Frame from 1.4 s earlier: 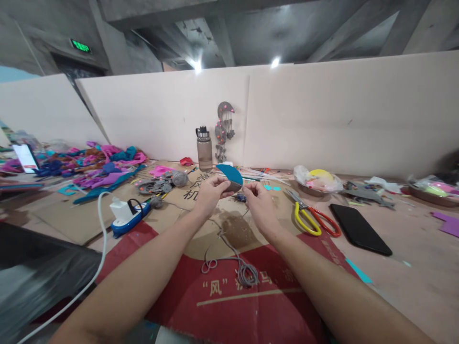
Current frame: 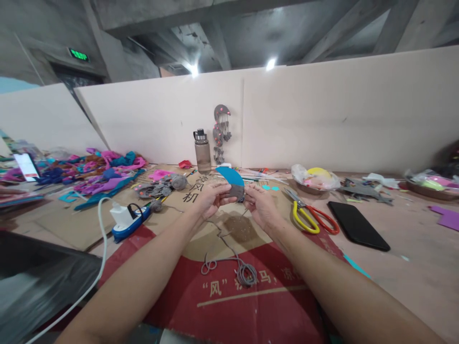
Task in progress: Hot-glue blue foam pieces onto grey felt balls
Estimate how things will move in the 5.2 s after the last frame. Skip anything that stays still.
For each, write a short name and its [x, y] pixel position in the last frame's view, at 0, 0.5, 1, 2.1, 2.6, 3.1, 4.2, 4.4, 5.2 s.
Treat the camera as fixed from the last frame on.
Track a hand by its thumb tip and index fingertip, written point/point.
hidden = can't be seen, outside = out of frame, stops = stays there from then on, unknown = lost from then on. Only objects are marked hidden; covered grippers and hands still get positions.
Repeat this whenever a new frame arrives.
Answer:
blue foam crescent partly wrapped in grey yarn: [234, 181] [232, 181] [233, 180] [236, 185] [245, 186] [240, 183] [217, 174] [221, 177] [224, 178]
left hand: [231, 188]/[231, 186] [232, 187]/[227, 188] [231, 185]/[230, 186] [242, 193]/[236, 189] [239, 189]/[236, 187] [231, 184]/[228, 183] [212, 177]/[210, 178] [216, 178]/[214, 181] [216, 180]/[214, 182]
right hand: [244, 188]/[249, 191] [244, 187]/[247, 192] [245, 188]/[249, 192] [240, 189]/[239, 193] [240, 190]/[238, 191] [240, 192]/[236, 191] [233, 210]/[225, 188] [233, 210]/[225, 188] [239, 204]/[224, 188]

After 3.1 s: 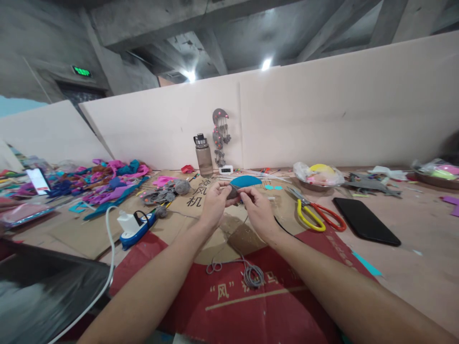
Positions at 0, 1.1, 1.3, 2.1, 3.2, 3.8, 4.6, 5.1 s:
blue foam crescent partly wrapped in grey yarn: [242, 184] [219, 177] [222, 179] [225, 181] [221, 195] [221, 179] [221, 182] [217, 178]
dark blue hot glue gun: hidden hidden hidden hidden hidden [250, 201] [252, 201] [262, 181]
left hand: [233, 186]/[230, 186] [214, 180]/[212, 182] [218, 181]/[216, 184] [218, 183]/[217, 186] [216, 194]/[216, 196] [215, 184]/[216, 185] [217, 184]/[216, 186] [212, 184]/[213, 184]
right hand: [242, 194]/[238, 193] [236, 212]/[227, 190] [236, 212]/[227, 190] [242, 206]/[226, 191] [245, 199]/[243, 197] [260, 187]/[262, 193] [261, 209]/[263, 208] [262, 192]/[265, 192]

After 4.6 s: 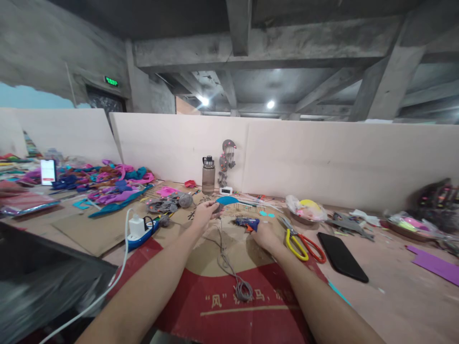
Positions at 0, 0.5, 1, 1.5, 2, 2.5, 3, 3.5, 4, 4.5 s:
dark blue hot glue gun: [248, 224] [259, 207] [260, 199] [244, 207] stops
right hand: [255, 232]/[256, 231] [258, 216]/[260, 217] [257, 208]/[258, 204] [245, 218]/[245, 211] [244, 218]/[245, 212] stops

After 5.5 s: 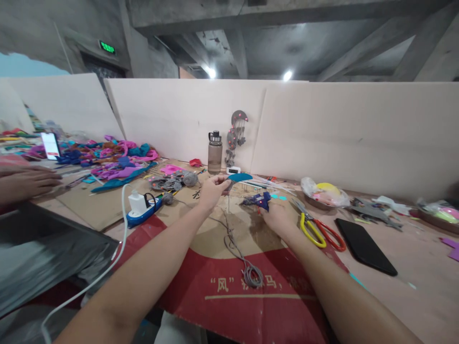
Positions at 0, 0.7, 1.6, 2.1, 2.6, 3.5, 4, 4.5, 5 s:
blue foam crescent partly wrapped in grey yarn: [237, 179] [251, 185] [253, 186] [253, 186] [255, 186] [254, 185] [251, 190] [244, 186] [244, 186]
left hand: [232, 181]/[230, 182] [242, 187]/[242, 187] [244, 186]/[243, 188] [242, 185]/[242, 189] [243, 187]/[243, 188] [246, 187]/[242, 190] [252, 199]/[255, 196] [247, 195]/[246, 195] [247, 192]/[239, 190]
right hand: [262, 208]/[266, 210] [247, 195]/[252, 195] [255, 191]/[254, 196] [256, 191]/[254, 195] [257, 192]/[256, 196] [254, 192]/[255, 194] [253, 194]/[250, 194] [252, 196]/[255, 193] [253, 196]/[254, 195]

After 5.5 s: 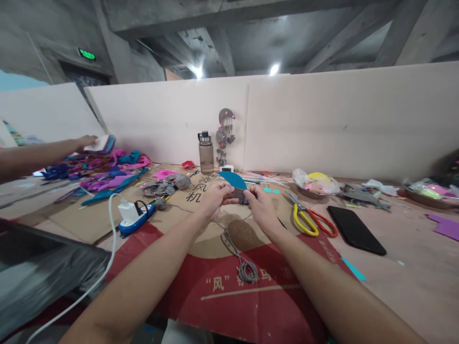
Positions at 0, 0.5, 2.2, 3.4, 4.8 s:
blue foam crescent partly wrapped in grey yarn: [235, 184] [228, 179] [217, 175] stops
dark blue hot glue gun: [243, 201] [243, 201] hidden [248, 185] [251, 183]
left hand: [236, 189]/[230, 190] [228, 184]/[225, 185] [220, 179]/[215, 181] [225, 182]/[221, 184] [220, 179]/[217, 181]

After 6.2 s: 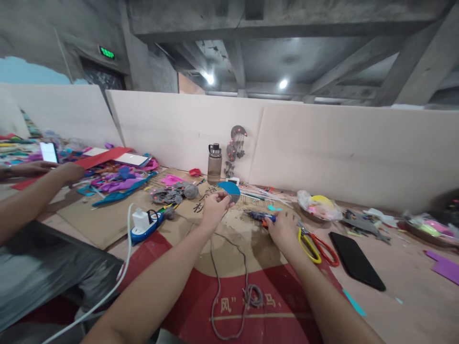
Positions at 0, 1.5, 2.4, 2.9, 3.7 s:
blue foam crescent partly wrapped in grey yarn: [230, 191] [237, 196] stops
dark blue hot glue gun: [262, 218] [248, 212] hidden hidden hidden
right hand: [266, 218]/[271, 217] [250, 202]/[251, 205] [247, 202]/[247, 206] [247, 206]/[248, 209] [247, 206]/[248, 208]

